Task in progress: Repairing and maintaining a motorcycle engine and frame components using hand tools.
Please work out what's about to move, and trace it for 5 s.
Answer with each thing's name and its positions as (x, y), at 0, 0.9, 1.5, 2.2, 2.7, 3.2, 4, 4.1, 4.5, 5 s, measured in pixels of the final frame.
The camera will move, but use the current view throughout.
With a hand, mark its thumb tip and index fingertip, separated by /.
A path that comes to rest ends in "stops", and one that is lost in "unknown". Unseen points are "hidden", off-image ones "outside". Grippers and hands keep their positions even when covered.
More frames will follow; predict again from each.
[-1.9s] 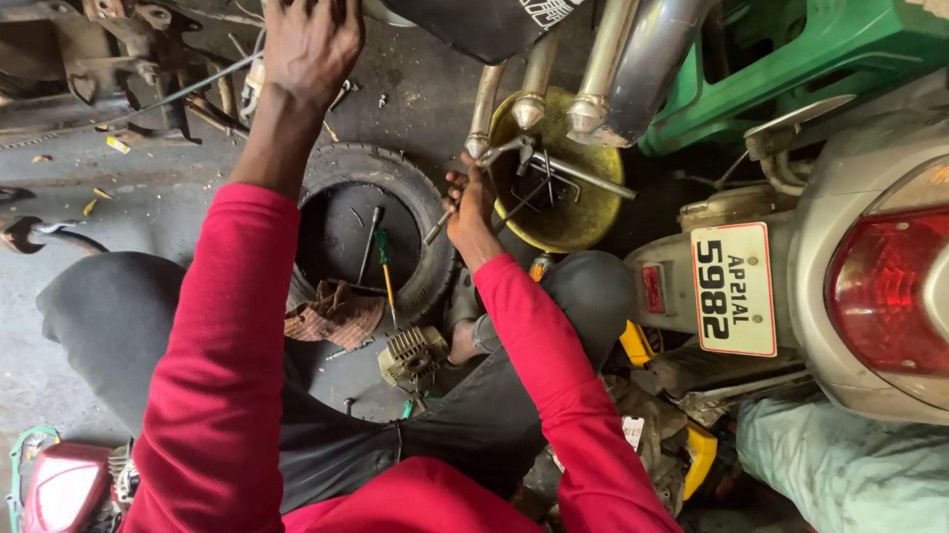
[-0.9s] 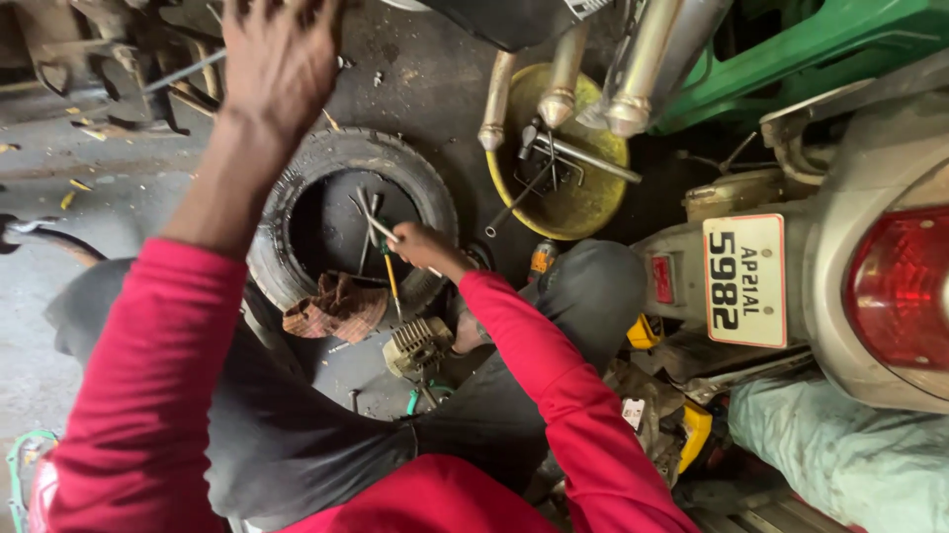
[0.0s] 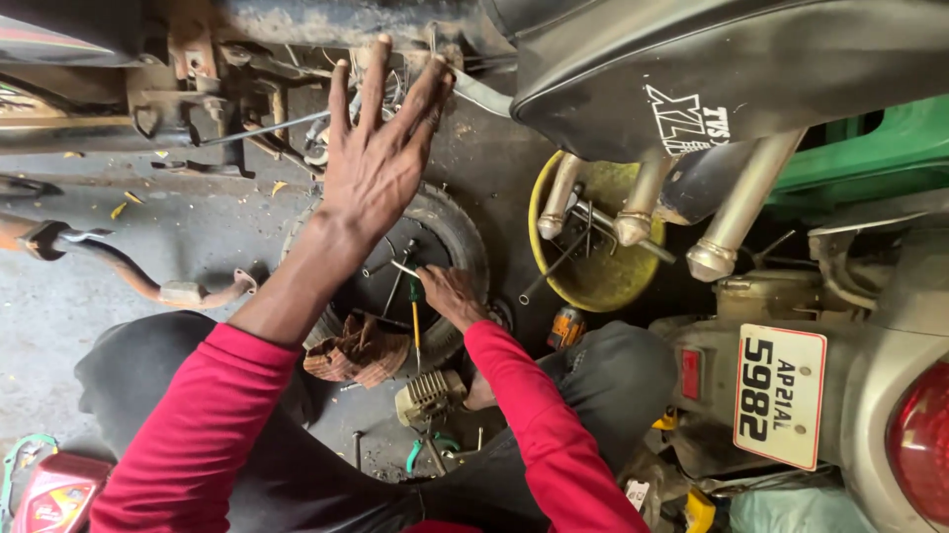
small silver bolt: hidden hidden hidden hidden hidden hidden (444, 170) (436, 163) (355, 54) (399, 43)
left hand: (403, 132)/(445, 79) (399, 117)/(443, 68) (388, 128)/(463, 87) (411, 155)/(462, 107) (394, 171)/(416, 120) (427, 128)/(430, 95) (387, 68)/(401, 32) (393, 65)/(405, 25) (399, 49)/(409, 11) (396, 47)/(406, 23)
right hand: (427, 277)/(423, 275) (419, 277)/(412, 271) (462, 224)/(456, 217) (441, 216)/(440, 211) (445, 220)/(441, 210) (454, 198)/(456, 187) (452, 175)/(451, 160) (446, 169)/(448, 150) (381, 42)/(359, 21) (425, 8)/(420, 2)

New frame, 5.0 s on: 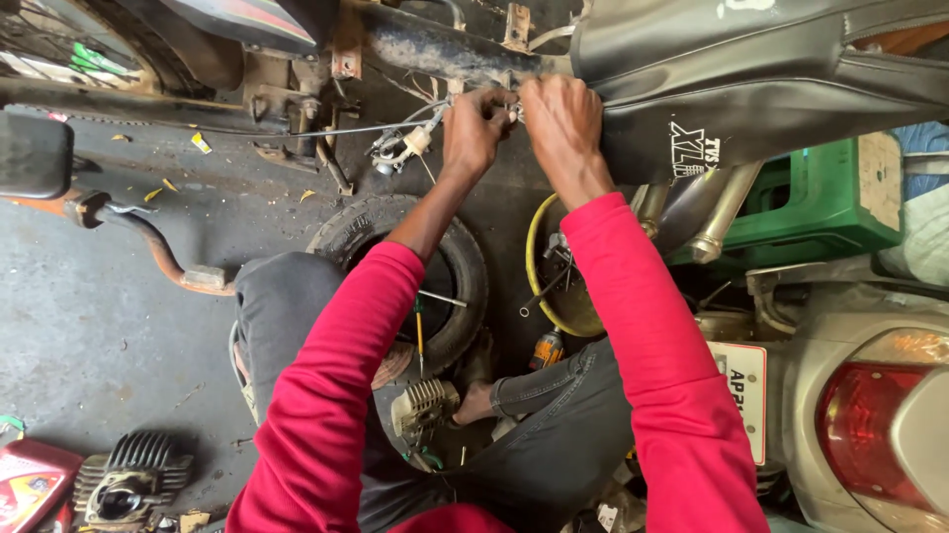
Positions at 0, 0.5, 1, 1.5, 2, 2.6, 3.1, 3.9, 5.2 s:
left hand: (504, 114)/(514, 101) (505, 118)/(513, 121) (506, 100)/(515, 115) (505, 107)/(513, 116) (505, 108)/(513, 119) (503, 107)/(509, 119) (498, 111)/(505, 122) (500, 113)/(505, 127) unknown
right hand: (540, 94)/(536, 90) (539, 96)/(541, 100) (528, 98)/(531, 101) (528, 110)/(527, 101) (520, 98)/(527, 90) (521, 111)/(519, 88) (516, 114)/(518, 96) (518, 116)/(523, 105) (501, 242)/(501, 234)

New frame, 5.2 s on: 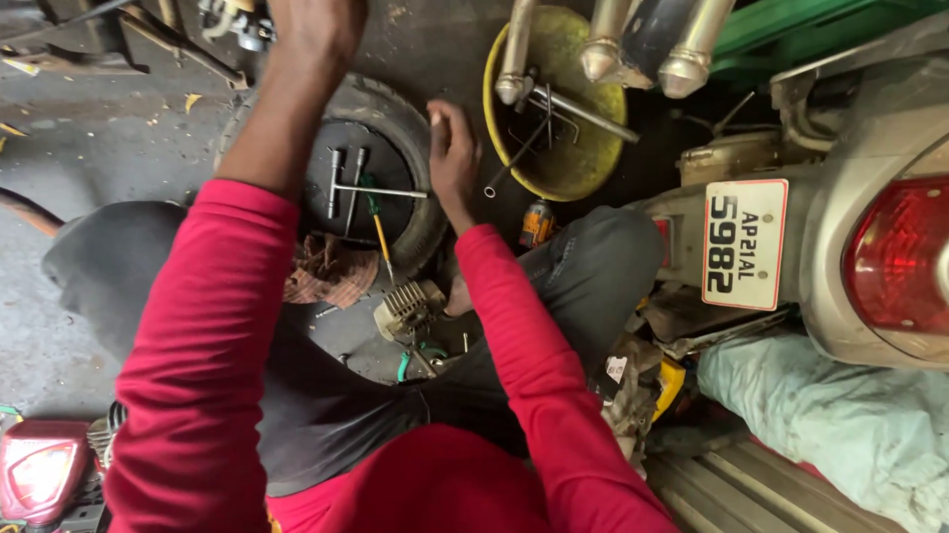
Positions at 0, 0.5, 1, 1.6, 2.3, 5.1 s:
slim T-handle socket wrench: (375, 190) (368, 183) (346, 195) (397, 194) outside (359, 65)
right hand: (437, 116)/(434, 103) (411, 196)/(410, 183) (385, 211)/(388, 201) (444, 192)/(446, 202) (405, 104)/(385, 110) (348, 67)/(341, 49)

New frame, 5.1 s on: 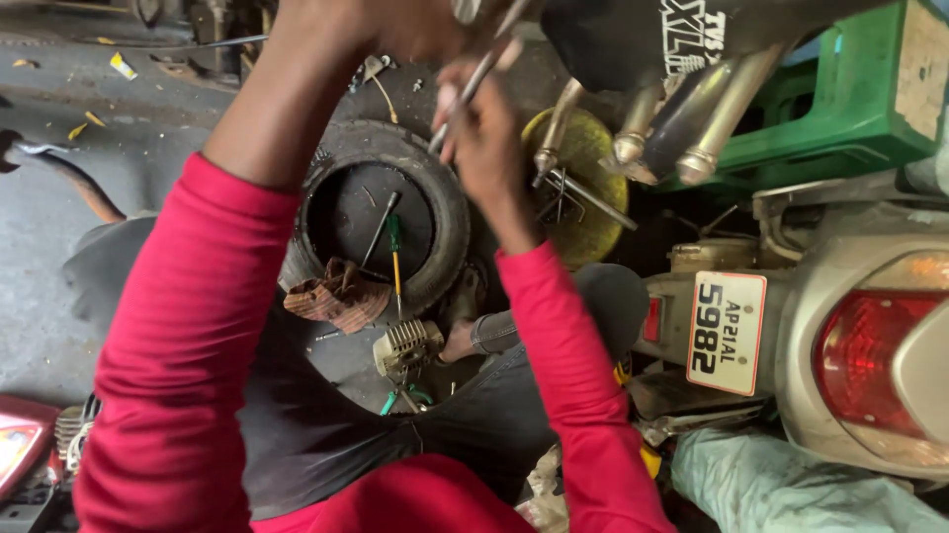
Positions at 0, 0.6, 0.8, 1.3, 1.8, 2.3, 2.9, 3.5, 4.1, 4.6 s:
slim T-handle socket wrench: (477, 77) (441, 196) (460, 198) (485, 228) (488, 231) (479, 228) stops
thick T-handle socket wrench: (380, 232) (380, 232) (380, 232) (380, 232) (380, 232) (374, 217) (373, 234) (397, 181) (476, 61) outside
left hand: (455, 51)/(422, 46) (381, 96)/(376, 72) (386, 88)/(395, 61) (373, 95)/(373, 63) (388, 91)/(394, 62) (396, 85)/(398, 54) (379, 90)/(365, 72) (372, 84)/(352, 71) (378, 37)/(366, 8) (375, 33)/(356, 8)
right hand: (445, 89)/(440, 78) (440, 223)/(447, 221) (452, 221)/(455, 227) (468, 234)/(464, 235) (462, 237)/(464, 244) (359, 243)/(359, 248) (349, 264)/(344, 259) (409, 179)/(415, 185) (518, 29)/(524, 23) outside

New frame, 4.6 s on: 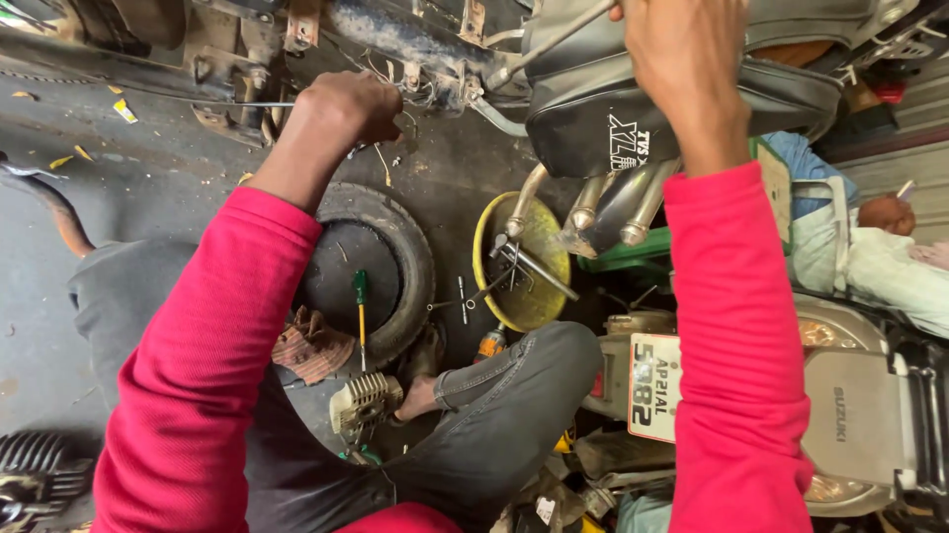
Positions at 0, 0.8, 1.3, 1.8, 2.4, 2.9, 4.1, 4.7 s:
thick T-handle socket wrench: (571, 33) (546, 40) (532, 44) (544, 22) (520, 134) (522, 250) (510, 304) (522, 305)
left hand: (402, 139)/(385, 119) (406, 135)/(381, 114) (406, 133)/(381, 118) (514, 73)/(508, 22) (484, 117)/(476, 104) (429, 158)/(436, 144) (338, 174)/(341, 149) (350, 180)/(350, 153)

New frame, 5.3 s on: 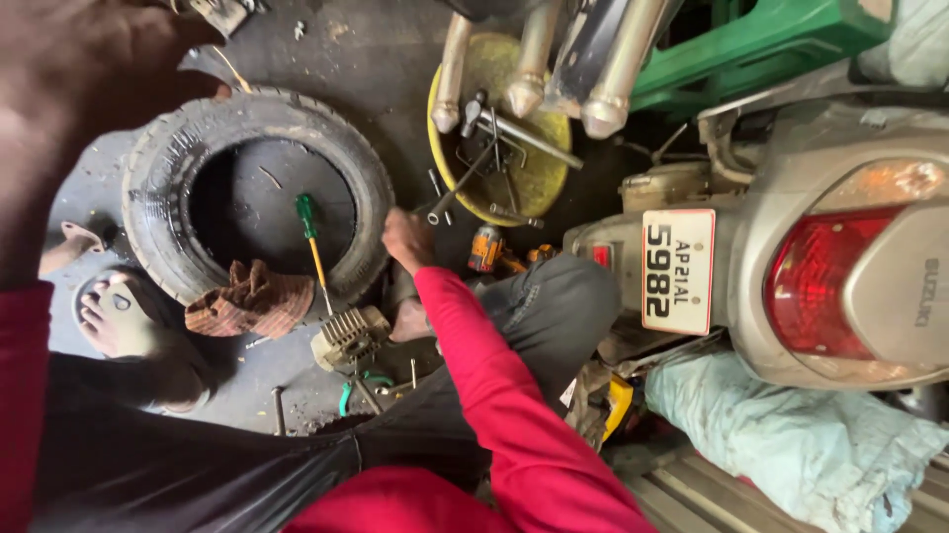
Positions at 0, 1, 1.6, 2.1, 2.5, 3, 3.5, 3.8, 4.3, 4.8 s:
slim T-handle socket wrench: (423, 207) (362, 200) (240, 201) (238, 96) outside outside (213, 3) (247, 9) outside outside
left hand: (221, 90)/(208, 36) (230, 111)/(197, 93) (266, 109)/(270, 75) outside outside outside outside outside outside outside
right hand: (387, 225)/(387, 223) (337, 216)/(335, 218) (251, 258)/(237, 229) (320, 249)/(275, 183) (349, 171)/(305, 101) (310, 140)/(274, 85) (305, 147)/(270, 89) (327, 140)/(295, 91) (372, 58)/(340, 28) (346, 76)/(345, 33)

